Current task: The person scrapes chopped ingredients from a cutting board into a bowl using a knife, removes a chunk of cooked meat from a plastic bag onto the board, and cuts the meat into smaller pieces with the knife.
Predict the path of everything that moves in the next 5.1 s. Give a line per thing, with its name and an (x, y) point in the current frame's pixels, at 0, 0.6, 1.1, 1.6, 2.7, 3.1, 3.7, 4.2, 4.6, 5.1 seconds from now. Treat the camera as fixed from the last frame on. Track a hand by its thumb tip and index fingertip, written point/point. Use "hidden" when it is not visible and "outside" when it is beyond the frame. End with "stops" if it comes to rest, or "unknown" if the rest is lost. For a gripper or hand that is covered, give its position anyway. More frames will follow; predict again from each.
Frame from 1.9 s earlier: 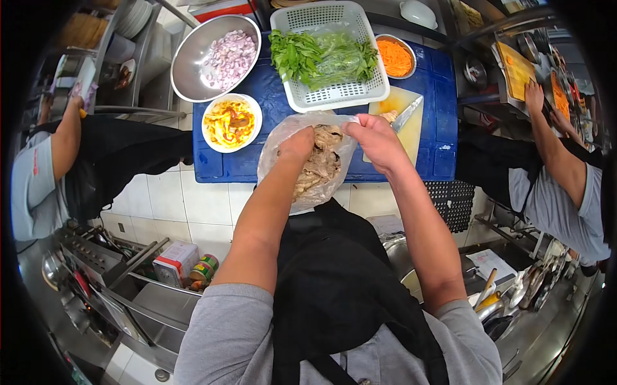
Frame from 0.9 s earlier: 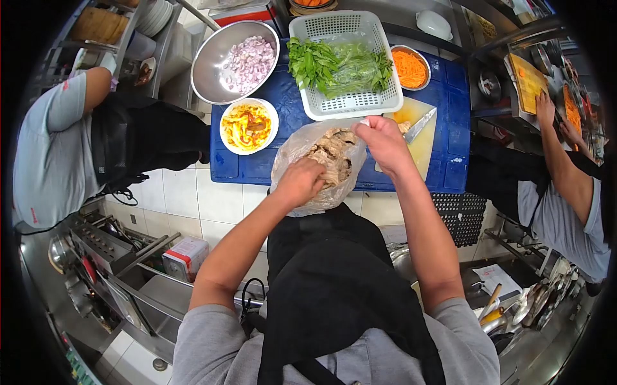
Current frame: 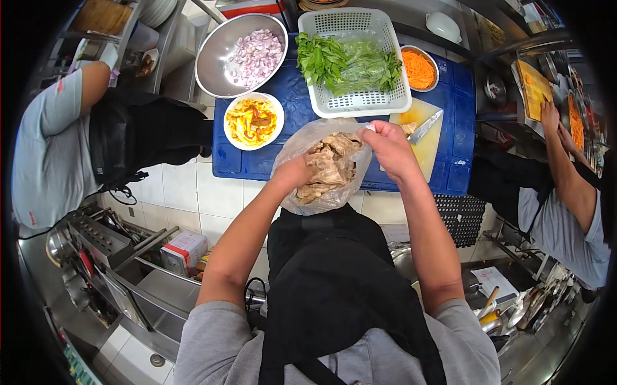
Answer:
left hand: (315, 172)/(310, 152) (310, 171)/(313, 153) (321, 174)/(318, 151) (309, 196)/(306, 181) (298, 180)/(293, 168) (297, 235)/(297, 230) (310, 217)/(310, 204) (310, 169)/(305, 143) (309, 168)/(306, 141) (314, 158)/(308, 134)
right hand: (359, 133)/(360, 140) (358, 133)/(357, 140) (359, 132)/(360, 141) (365, 138)/(368, 151) (357, 149)/(356, 158) (356, 152)/(352, 159) (356, 154)/(351, 158) (355, 147)/(350, 152) (357, 163)/(350, 168) (347, 182)/(348, 176)

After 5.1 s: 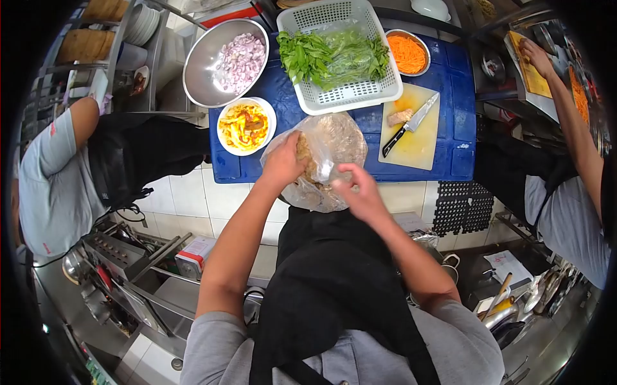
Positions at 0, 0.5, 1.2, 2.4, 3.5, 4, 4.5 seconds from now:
large chunk of cooked meat: (307, 156) (317, 166) (319, 194) (257, 193) (233, 218) (238, 215) (246, 211)
small scrap of meat: hidden hidden hidden hidden hidden (296, 175) (409, 205)
left hand: (305, 158)/(297, 135) (311, 179)/(311, 163) (305, 218)/(310, 206) (258, 204)/(249, 192) (235, 226)/(226, 220) (239, 225)/(231, 216) (246, 224)/(235, 213)
right hand: (336, 181)/(339, 174) (347, 158)/(340, 163) (376, 137)/(371, 139) (366, 138)/(365, 143) (314, 172)/(317, 171) (305, 168)/(305, 173) (412, 223)/(411, 215)

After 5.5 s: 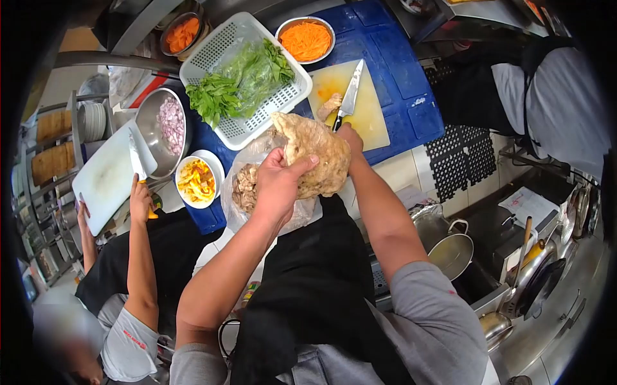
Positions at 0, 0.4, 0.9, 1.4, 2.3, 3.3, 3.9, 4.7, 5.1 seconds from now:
clear plastic bag of cooked meat: (253, 183) (253, 183) (253, 183) (261, 193) (247, 193) (238, 189) (247, 183) (254, 175) (254, 179)
large chunk of cooked meat: (314, 154) (343, 136) (343, 111) (330, 114) stops
black-handled chef's knife: (349, 96) (373, 93) (372, 93) (372, 99) stops
left hand: (315, 156)/(307, 148) (346, 135)/(336, 130) (342, 106)/(330, 86) (238, 251)/(236, 246) (196, 230)/(195, 222) (246, 198)/(253, 192) (237, 196)/(231, 173) (239, 196)/(245, 186) (241, 209)/(241, 205)
right hand: (334, 135)/(340, 137) (377, 135)/(386, 129) (379, 129)/(386, 125) (263, 176)/(256, 151) (255, 169)/(251, 164) (238, 209)/(232, 198) (249, 181)/(255, 184) (247, 214)/(253, 213) (246, 186)/(231, 185)

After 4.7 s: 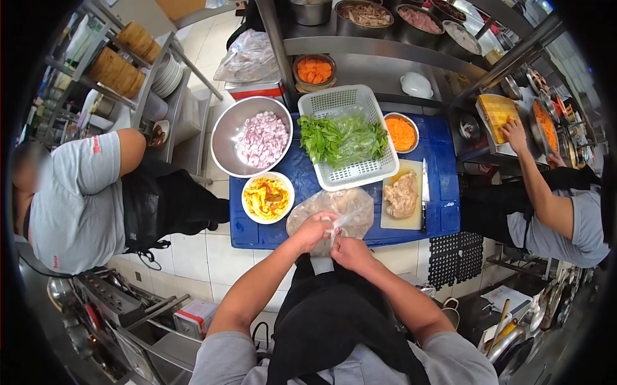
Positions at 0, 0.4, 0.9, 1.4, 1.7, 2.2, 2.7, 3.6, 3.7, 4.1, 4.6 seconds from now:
left hand: (332, 224)/(338, 219) (337, 234)/(341, 230) (329, 230)/(333, 226) (337, 232)/(336, 225) (330, 254)/(325, 252) (322, 268)/(317, 267) (348, 222)/(347, 212) (335, 222)/(343, 214) (338, 216)/(348, 209) (335, 216)/(335, 211) (381, 228)/(376, 219)
right hand: (336, 240)/(338, 242) (336, 220)/(318, 214) (338, 218)/(335, 219) (345, 222)/(349, 215) (352, 219)/(358, 215) (354, 206)/(358, 207) (358, 222)/(361, 223) (350, 213)/(346, 213) (345, 206)/(338, 204) (343, 215)/(334, 213) (392, 206)/(394, 200)

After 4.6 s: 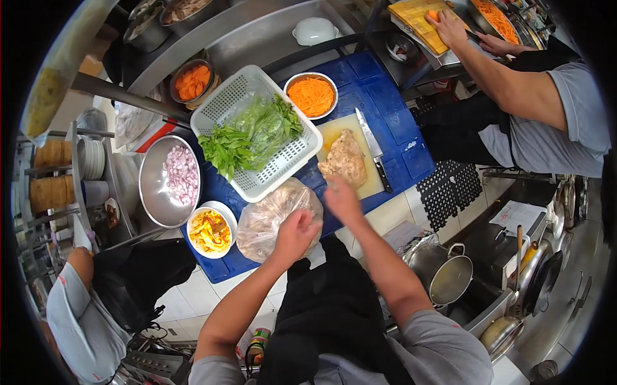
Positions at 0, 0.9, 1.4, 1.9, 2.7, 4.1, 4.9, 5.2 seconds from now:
large chunk of cooked meat: (344, 161) (344, 161) (348, 169) (357, 207) (205, 360) (89, 296) (81, 266) (81, 266)
black-handled chef's knife: (372, 147) (375, 152) (383, 153) (407, 188) (201, 337) (93, 278) (77, 251) (73, 260)
yellowish cutting board: (349, 158) (347, 163) (349, 168) (361, 200) (204, 349) (92, 290) (84, 262) (84, 262)
left hand: (320, 225)/(311, 217) (341, 173)/(331, 173) (333, 183)/(336, 172) (331, 221)/(338, 207) (210, 373)/(203, 363) (95, 307)/(93, 301) (79, 276)/(82, 276) (55, 245)/(56, 243)
right hand: (329, 189)/(331, 179) (378, 185)/(384, 180) (378, 188)/(384, 181) (407, 232)/(411, 228) (209, 349)/(207, 340) (99, 296)/(99, 295) (79, 266)/(79, 265) (73, 272)/(74, 270)

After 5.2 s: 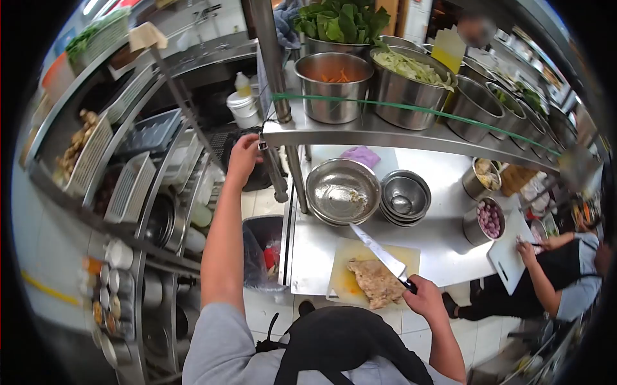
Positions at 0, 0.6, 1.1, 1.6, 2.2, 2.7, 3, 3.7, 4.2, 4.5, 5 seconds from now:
large chunk of cooked meat: (376, 281) (376, 281) (376, 281) (376, 281) (376, 281) (376, 281) (376, 281) (391, 288) (407, 278) stops
black-handled chef's knife: (384, 258) (414, 266) (438, 278) (421, 286) (259, 233) (278, 262) (346, 271) (420, 299) (427, 295) (427, 299) hidden
purple cloth: (361, 157) (361, 157) (363, 161) (343, 238) (255, 259) (248, 237) (226, 227) (326, 242) (326, 242) (322, 237) (379, 285)
left hand: (262, 149)/(263, 147) (360, 191)/(358, 189) (362, 140)/(360, 137) (329, 218)/(338, 218) (252, 246)/(263, 238) (233, 226)/(241, 224) (221, 227)/(218, 228) (357, 290)/(373, 274) (353, 273)/(362, 252) (320, 253)/(323, 240) (363, 291)/(415, 309)
right hand: (408, 292)/(412, 289) (398, 308)/(401, 311) (420, 317)/(421, 318) (411, 319)/(416, 320) (287, 271)/(293, 262) (299, 290)/(304, 282) (358, 315)/(365, 308) (410, 322)/(411, 316) (416, 316)/(417, 311) (413, 322)/(416, 315) (412, 321)/(416, 311)

